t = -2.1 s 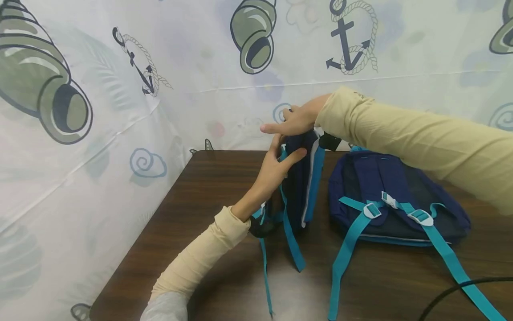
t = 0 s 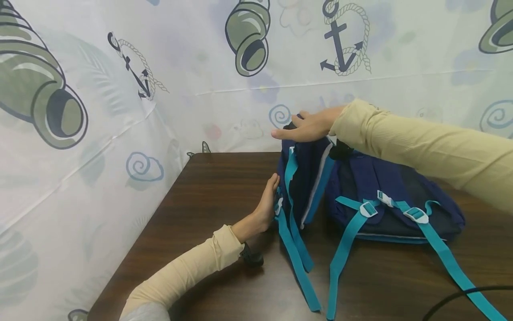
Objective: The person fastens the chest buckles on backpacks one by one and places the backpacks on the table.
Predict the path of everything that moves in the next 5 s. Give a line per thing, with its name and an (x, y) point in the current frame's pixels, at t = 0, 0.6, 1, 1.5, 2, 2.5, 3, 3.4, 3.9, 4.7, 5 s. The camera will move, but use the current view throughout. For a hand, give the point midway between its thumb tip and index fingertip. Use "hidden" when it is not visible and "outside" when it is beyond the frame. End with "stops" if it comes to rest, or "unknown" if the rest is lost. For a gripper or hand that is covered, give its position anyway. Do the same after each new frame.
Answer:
navy backpack with turquoise straps: (305, 178) (310, 176) (310, 176) (309, 176) (302, 180) (298, 182) (293, 184) (287, 185) (279, 186) (261, 190) (262, 190)
right hand: (276, 125) (289, 130) unknown

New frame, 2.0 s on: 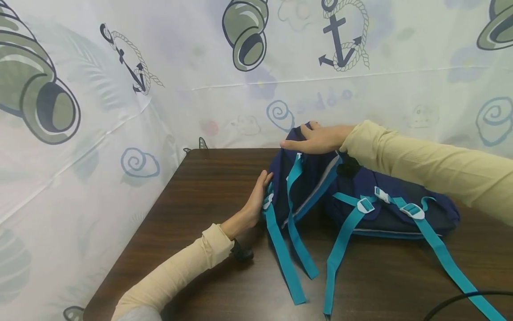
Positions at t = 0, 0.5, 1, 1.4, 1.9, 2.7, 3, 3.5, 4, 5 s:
navy backpack with turquoise straps: (301, 177) (297, 178) (291, 180) (285, 181) (277, 182) (260, 187) stops
left hand: (263, 171) (259, 173) (254, 175) (249, 174) (240, 172) (231, 171) (234, 174) (213, 179) (195, 210) (227, 155)
right hand: (285, 136) (282, 140) (279, 145) (276, 149) (275, 155) (271, 177) (274, 180) (256, 186) (253, 195) (257, 183)

